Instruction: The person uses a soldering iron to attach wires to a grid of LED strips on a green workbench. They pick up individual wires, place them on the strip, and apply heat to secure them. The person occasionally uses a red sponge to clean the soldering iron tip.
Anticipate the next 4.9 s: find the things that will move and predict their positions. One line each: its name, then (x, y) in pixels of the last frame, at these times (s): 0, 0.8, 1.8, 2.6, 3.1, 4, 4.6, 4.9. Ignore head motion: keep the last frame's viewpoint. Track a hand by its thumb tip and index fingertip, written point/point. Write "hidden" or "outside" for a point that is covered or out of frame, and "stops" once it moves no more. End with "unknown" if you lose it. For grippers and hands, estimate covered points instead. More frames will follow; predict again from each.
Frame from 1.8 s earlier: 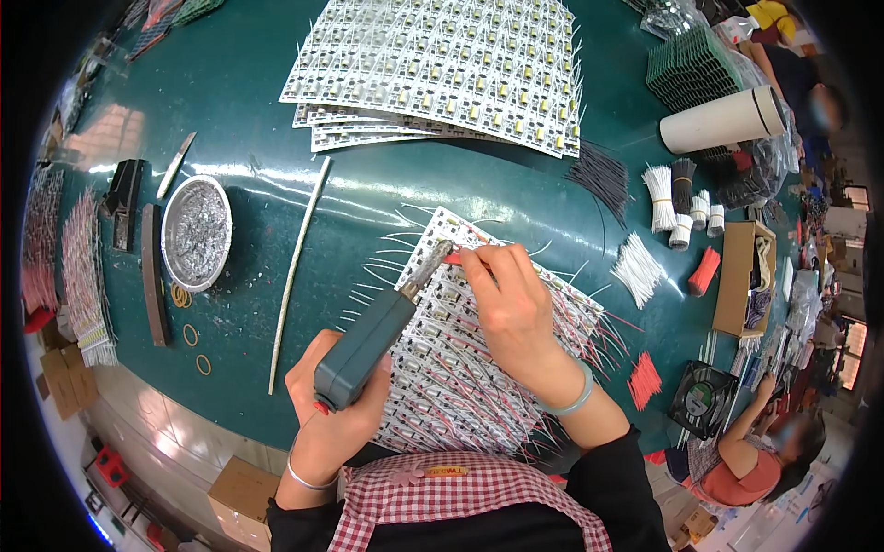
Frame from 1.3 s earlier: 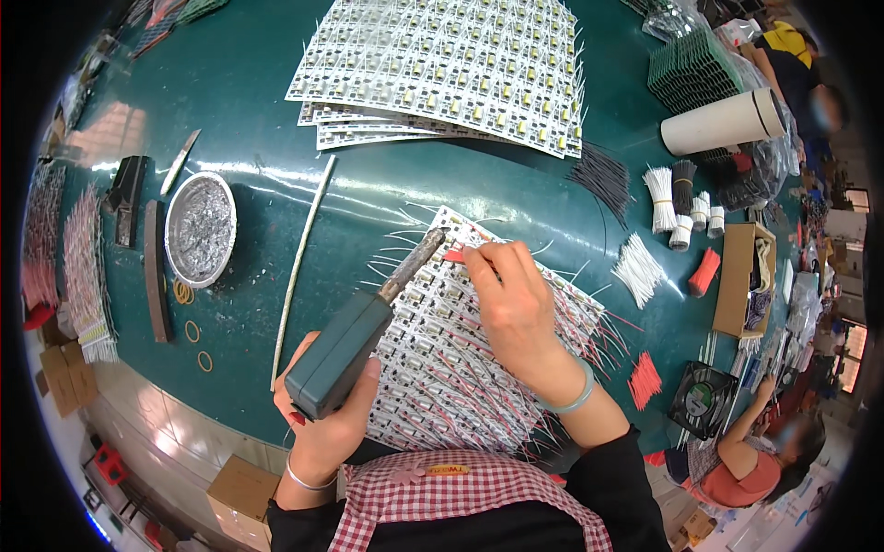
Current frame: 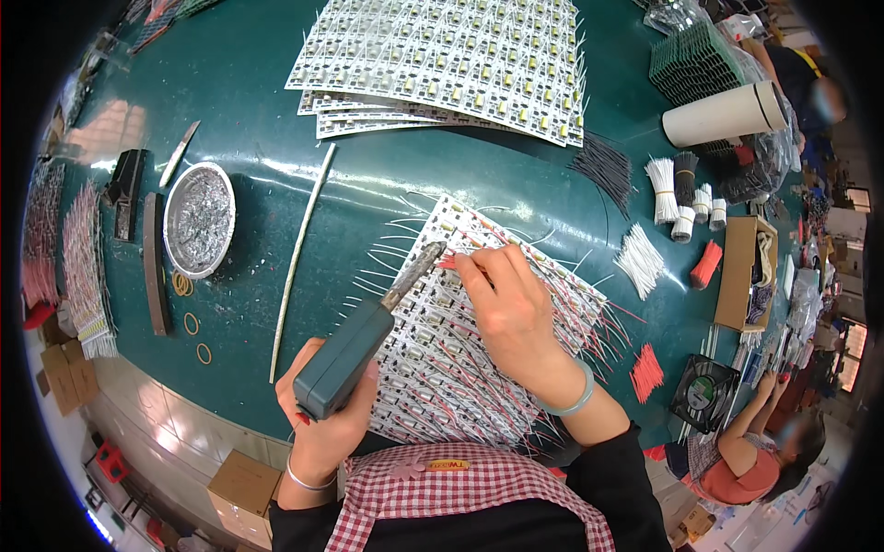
dark green soldering iron: (362, 331) (369, 331) (333, 354) (363, 350) (353, 351) (349, 367) stops
small bunch of red wires: (449, 262) (450, 262) (437, 283) (440, 283) (438, 282) (430, 301) stops
left hand: (368, 367)/(358, 354) (374, 365)/(362, 354) (351, 390)/(331, 365) (365, 382)/(355, 372) (359, 387)/(348, 372) (355, 400)/(345, 386) (355, 399)/(346, 392) (351, 405)/(340, 387)
right hand: (477, 285)/(463, 255) (471, 287)/(467, 259) (462, 308)/(455, 275) (462, 306)/(454, 276) (460, 304)/(454, 276) (453, 320)/(445, 293) stops

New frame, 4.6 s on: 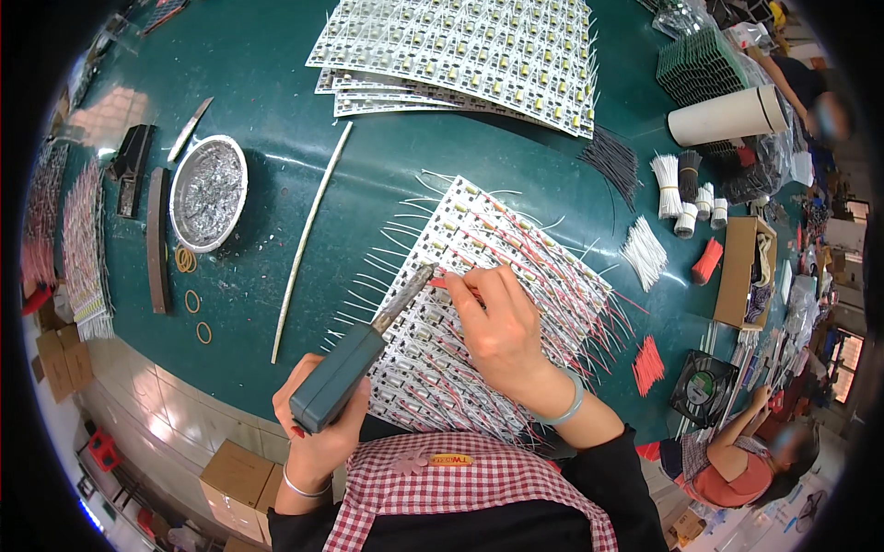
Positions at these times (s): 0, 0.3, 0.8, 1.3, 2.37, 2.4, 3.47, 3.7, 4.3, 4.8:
dark green soldering iron: (356, 351) (350, 352) (347, 364) (356, 362) (324, 356) (324, 354) (309, 357) (288, 364) (329, 372) (344, 374)
small bunch of red wires: (438, 282) (438, 282) (428, 300) (428, 302) (547, 217) (558, 210) hidden hidden (432, 309) (426, 311)
left hand: (360, 381)/(351, 373) (356, 386)/(345, 367) (355, 394)/(342, 376) (358, 393)/(345, 385) (343, 391)/(315, 371) (343, 390)/(310, 368) (331, 394)/(308, 376) (315, 404)/(294, 370) (343, 410)/(326, 383) (350, 407)/(339, 391)
right hand: (460, 303)/(455, 275) (460, 304)/(455, 276) (453, 322)/(446, 293) (451, 321)/(444, 294) (560, 245)/(550, 226) (577, 230)/(569, 212) (567, 215)/(568, 207) (573, 212)/(569, 200) (455, 324)/(439, 309) (445, 327)/(434, 309)

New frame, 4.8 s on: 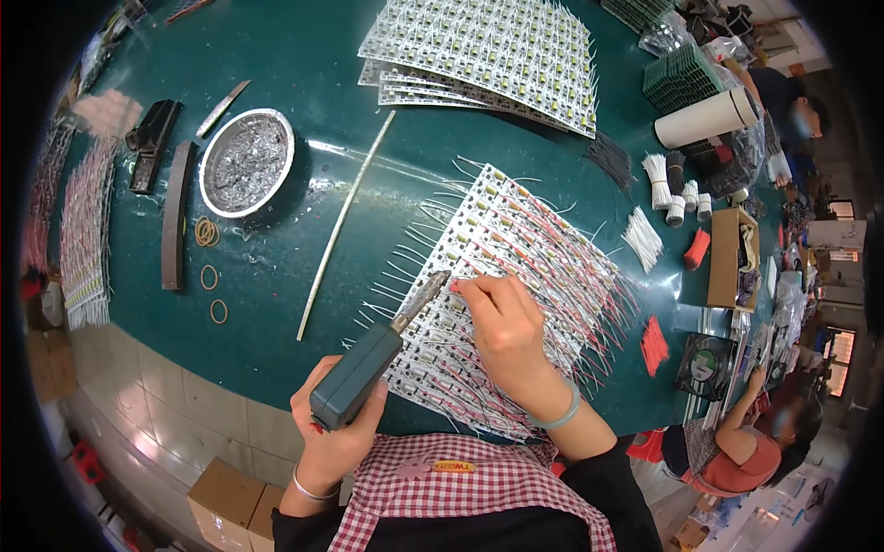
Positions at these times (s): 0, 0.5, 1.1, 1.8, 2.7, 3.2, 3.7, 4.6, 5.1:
dark green soldering iron: (376, 349) (377, 348) (383, 346) (357, 355) (369, 364) (356, 364) (357, 367) (163, 369) (193, 307)
small bunch of red wires: (456, 287) (455, 287) (454, 285) (454, 299) (444, 301) (447, 300) (444, 300) (453, 300) (446, 302)
left hand: (380, 385)/(370, 368) (379, 382)/(369, 367) (378, 380)/(370, 373) (366, 391)/(355, 373) (368, 395)/(358, 386) (362, 397)/(352, 383) (362, 401)/(350, 383) (188, 375)/(166, 356) (221, 344)/(197, 319)
right hand: (473, 303)/(466, 284) (475, 306)/(467, 284) (471, 308)/(467, 282) (471, 319)/(469, 296) (458, 319)/(455, 300) (459, 321)/(455, 300) (456, 318)/(454, 299) (464, 332)/(460, 302) (462, 331)/(453, 302)

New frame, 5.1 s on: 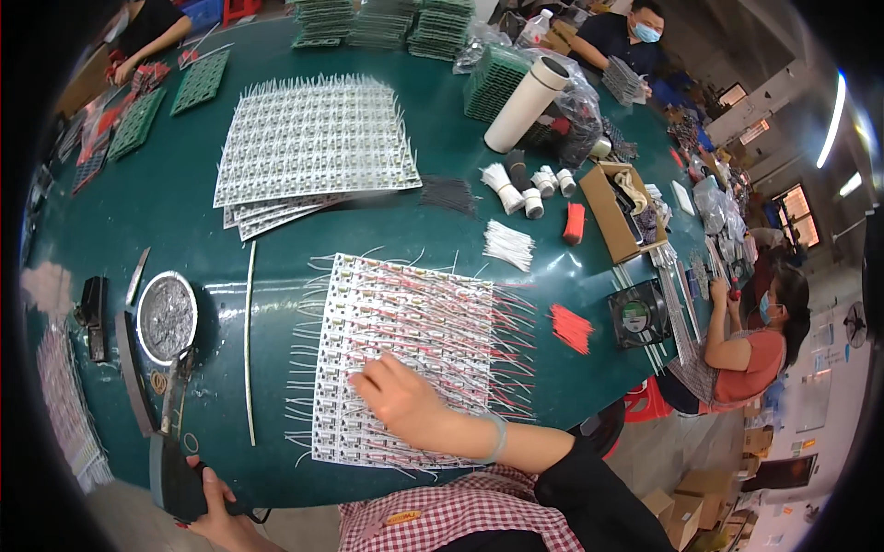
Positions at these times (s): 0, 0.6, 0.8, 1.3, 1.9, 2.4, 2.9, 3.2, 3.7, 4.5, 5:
dark green soldering iron: (170, 444) (282, 474) (295, 473) (311, 464) (304, 467) (310, 464) (303, 471) (301, 471) (307, 480) (313, 480) (306, 490)
small bunch of red wires: (351, 378) (348, 396) (347, 394) (345, 391) (348, 389) (345, 390) (346, 390) (346, 389) (343, 406) (344, 405) (346, 414)
left hand: (201, 468)/(177, 454) (311, 498)/(283, 479) (323, 496)/(300, 482) (328, 491)/(312, 482) (322, 491)/(309, 483) (325, 489)/(312, 480) (322, 494)/(309, 485) (322, 495)/(306, 482) (325, 504)/(310, 493) (328, 503)/(314, 498) (325, 513)/(309, 502)
right hand: (376, 396)/(356, 376) (379, 408)/(354, 393) (375, 406)/(351, 390) (373, 405)/(351, 388) (375, 404)/(353, 387) (373, 403)/(351, 387) (372, 403)/(351, 388) (371, 403)/(351, 387) (369, 419)/(348, 402) (370, 418)/(349, 402) (368, 423)/(351, 409)

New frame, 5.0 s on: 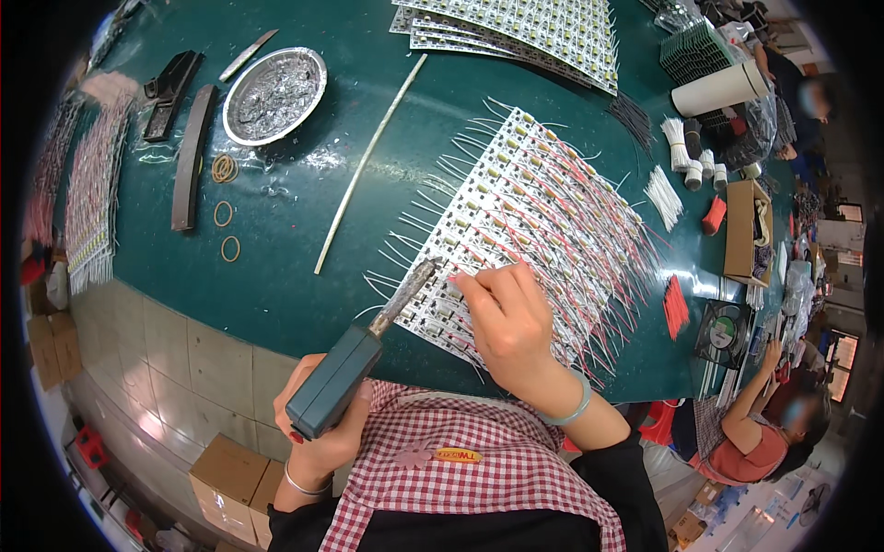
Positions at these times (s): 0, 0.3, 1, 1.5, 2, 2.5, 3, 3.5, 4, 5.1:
dark green soldering iron: (354, 352) (356, 358) (360, 360) (344, 369) (353, 373) (352, 374) (350, 375) (351, 373) (266, 325) (339, 385)
small bunch of red wires: (453, 279) (443, 287) (441, 286) (437, 301) (431, 302) (430, 300) (432, 301) (432, 300) (435, 301) (420, 316)
left hand: (362, 386)/(352, 367) (361, 391)/(350, 373) (363, 391)/(352, 379) (354, 401)/(344, 382) (357, 405)/(346, 392) (358, 405)/(347, 393) (355, 407)/(344, 393) (357, 403)/(346, 392) (279, 367)/(259, 353) (349, 419)/(338, 402)
right hand: (471, 300)/(465, 275) (462, 311)/(454, 287) (461, 311)/(452, 285) (456, 319)/(450, 299) (450, 323)/(440, 304) (450, 323)/(440, 304) (449, 321)/(441, 301) (451, 321)/(441, 300) (451, 319)/(441, 302) (439, 336)/(428, 322)

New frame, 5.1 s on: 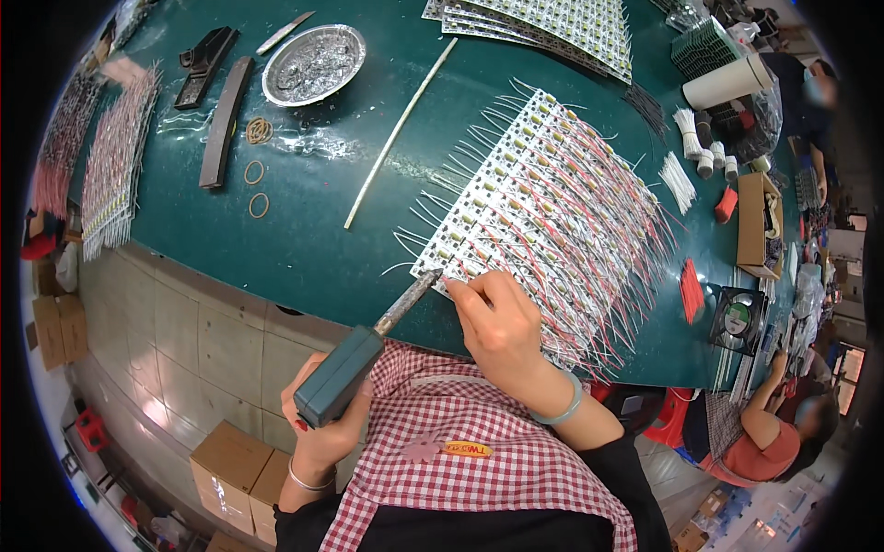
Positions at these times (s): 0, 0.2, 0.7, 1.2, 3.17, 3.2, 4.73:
dark green soldering iron: (358, 349) (363, 349) (356, 351) (364, 349) (324, 307) (324, 307) hidden
left hand: (366, 386)/(355, 367) (367, 383)/(357, 368) (364, 386)/(353, 371) (367, 382)/(357, 367) (338, 344)/(322, 321) (338, 343)/(322, 321) unknown
right hand: (463, 301)/(454, 285) (463, 300)/(454, 284) (463, 300)/(454, 284) (463, 299)/(455, 282) (526, 189)/(533, 190) (527, 189)/(531, 190) (651, 188)/(652, 187)

